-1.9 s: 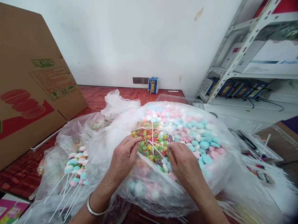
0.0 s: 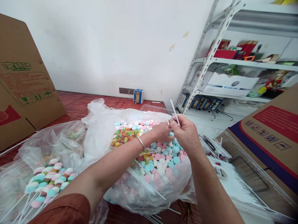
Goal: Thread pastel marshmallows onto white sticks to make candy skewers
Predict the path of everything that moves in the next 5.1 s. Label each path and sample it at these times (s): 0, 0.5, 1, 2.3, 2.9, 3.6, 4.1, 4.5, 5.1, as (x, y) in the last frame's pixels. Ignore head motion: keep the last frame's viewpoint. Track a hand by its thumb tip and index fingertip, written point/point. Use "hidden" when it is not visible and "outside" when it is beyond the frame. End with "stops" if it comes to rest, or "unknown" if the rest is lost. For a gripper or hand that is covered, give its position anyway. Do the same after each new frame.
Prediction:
white skewer stick: (175, 113) (174, 163) (171, 172) (165, 173) (150, 172) (145, 175) (145, 174) (150, 164) (142, 165)
blue and pink marshmallow: hidden hidden hidden (149, 168) (140, 153) (141, 157) (146, 165) (146, 161) (139, 159)
right hand: (171, 121)/(169, 125) (170, 163)/(163, 160) (166, 170)/(164, 162) (150, 171)/(151, 169) (151, 185)/(144, 183) (143, 182)/(134, 195) (143, 172)/(142, 192) (150, 173)/(150, 165) (147, 172)/(144, 166)

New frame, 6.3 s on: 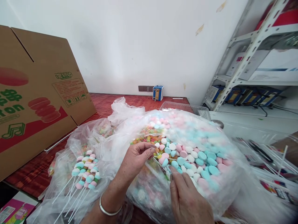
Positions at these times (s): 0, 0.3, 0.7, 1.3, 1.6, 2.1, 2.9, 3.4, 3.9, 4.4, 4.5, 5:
white skewer stick: (169, 169) (171, 169) (178, 173) (193, 156) (192, 153) (194, 161) (184, 180) (183, 181) (182, 177) (178, 167) (175, 168) (167, 168)
blue and pink marshmallow: (163, 161) (167, 162) (174, 163) (189, 150) (188, 147) (191, 152) (181, 172) (180, 172) (179, 169) (174, 161) (171, 162) (164, 162)
yellow-orange gummy candy: (156, 149) (163, 154) (172, 156) (186, 144) (185, 142) (190, 146) (177, 163) (177, 163) (177, 161) (171, 155) (168, 156) (161, 157)
pink and white marshmallow: hidden hidden hidden hidden (175, 147) (183, 154) (170, 145) (171, 149) (174, 152) (168, 150) (165, 150) (158, 152)
left hand: (155, 148)/(156, 149) (163, 155)/(164, 152) (172, 158)/(173, 156) (172, 146)/(174, 144) (175, 150)/(177, 149) (183, 157)/(186, 151) (175, 150)/(170, 144) (175, 154)/(172, 147) (175, 157)/(177, 151) (142, 141)/(148, 140) (142, 141)/(146, 141) (142, 146)/(147, 145)
right hand: (174, 180)/(169, 168) (177, 181)/(170, 170) (183, 181)/(176, 170) (191, 154)/(189, 160) (190, 154)/(189, 156) (187, 159)/(187, 164) (185, 187)/(183, 202) (183, 183)/(174, 191) (181, 177)/(174, 185) (179, 168)/(177, 178) (177, 170)/(176, 179) (170, 168)/(169, 178)

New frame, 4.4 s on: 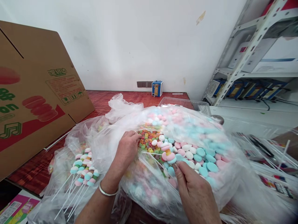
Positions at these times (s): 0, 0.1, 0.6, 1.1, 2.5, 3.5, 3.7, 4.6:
white skewer stick: (175, 164) (172, 165) (164, 165) (163, 164) (206, 153) (196, 160) (197, 161) (190, 182)
blue and pink marshmallow: (171, 158) (168, 159) (161, 159) (160, 159) (202, 147) (193, 152) (193, 154) (185, 175)
yellow-orange gummy candy: (168, 152) (165, 153) (158, 154) (156, 153) (199, 142) (192, 145) (191, 148) (181, 167)
pink and white marshmallow: (165, 147) (162, 148) (155, 149) (153, 148) (196, 138) (190, 139) (188, 141) (177, 160)
orange gummy candy: hidden hidden hidden (148, 142) (192, 134) (187, 133) (185, 135) (174, 153)
blue and white marshmallow: hidden hidden hidden hidden hidden (185, 156) (177, 149) (170, 143)
left hand: (140, 138)/(145, 137) (139, 139)/(144, 138) (140, 143)/(144, 142) (151, 143)/(150, 139) (177, 152)/(179, 148) (190, 160)/(187, 152) (183, 152)/(178, 144) (175, 148)/(171, 140)
right hand: (176, 166)/(175, 175) (174, 167)/(173, 176) (167, 165)/(166, 175) (165, 166)/(164, 173) (199, 158)/(201, 162) (191, 157)/(189, 162) (194, 163)/(192, 173) (189, 185)/(180, 189)

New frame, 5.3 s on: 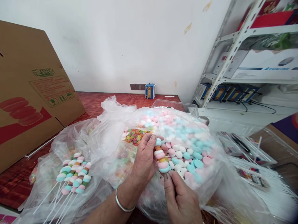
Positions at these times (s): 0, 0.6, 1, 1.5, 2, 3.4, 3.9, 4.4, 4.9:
white skewer stick: (166, 174) (149, 178) (101, 190) hidden hidden hidden hidden hidden hidden
blue and pink marshmallow: (164, 167) (146, 172) (95, 186) hidden hidden hidden hidden hidden hidden
yellow-orange gummy candy: (162, 160) (143, 166) (89, 180) hidden hidden hidden hidden hidden hidden
pink and white marshmallow: (159, 154) (142, 159) (87, 172) hidden hidden hidden hidden hidden hidden
blue and white marshmallow: (158, 142) (138, 147) (76, 161) hidden hidden hidden hidden hidden hidden
white skewer stick: hidden (166, 156) (166, 156) (150, 151) (157, 151) (163, 145) (170, 146) (174, 152) (165, 162)
blue and white marshmallow: hidden hidden hidden hidden hidden hidden (162, 154) (161, 149) (155, 143)
left hand: (157, 136)/(159, 138) (139, 145)/(133, 132) (99, 159)/(81, 142) unknown
right hand: (166, 177)/(163, 184) (155, 187)/(148, 190) (116, 189)/(115, 194) (171, 155)/(165, 157) (172, 157)/(168, 158) (164, 152)/(163, 152) (164, 155)/(164, 153) (169, 156)/(167, 156) (168, 179)/(158, 173)

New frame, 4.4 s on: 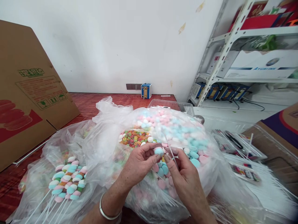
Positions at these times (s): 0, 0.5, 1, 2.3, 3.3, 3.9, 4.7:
white skewer stick: (172, 153) (163, 164) (163, 165) (154, 150) (155, 151) (154, 155) (164, 158)
blue and white marshmallow: (159, 151) (152, 144) (156, 147) (150, 149) (152, 148) (150, 150) (160, 149)
small gummy candy: hidden hidden hidden hidden hidden (140, 141) (154, 141)
left hand: (164, 155)/(164, 146) (156, 148)/(154, 139) (158, 151)/(158, 143) (133, 140)/(136, 140) (134, 143)/(136, 143) (141, 142)/(142, 140) (150, 145)/(153, 143)
right hand: (167, 157)/(165, 157) (166, 181)/(156, 175) (168, 175)/(158, 175) (160, 160)/(157, 158) (159, 160)/(158, 162) (159, 159)/(158, 161) (166, 164)/(160, 162)

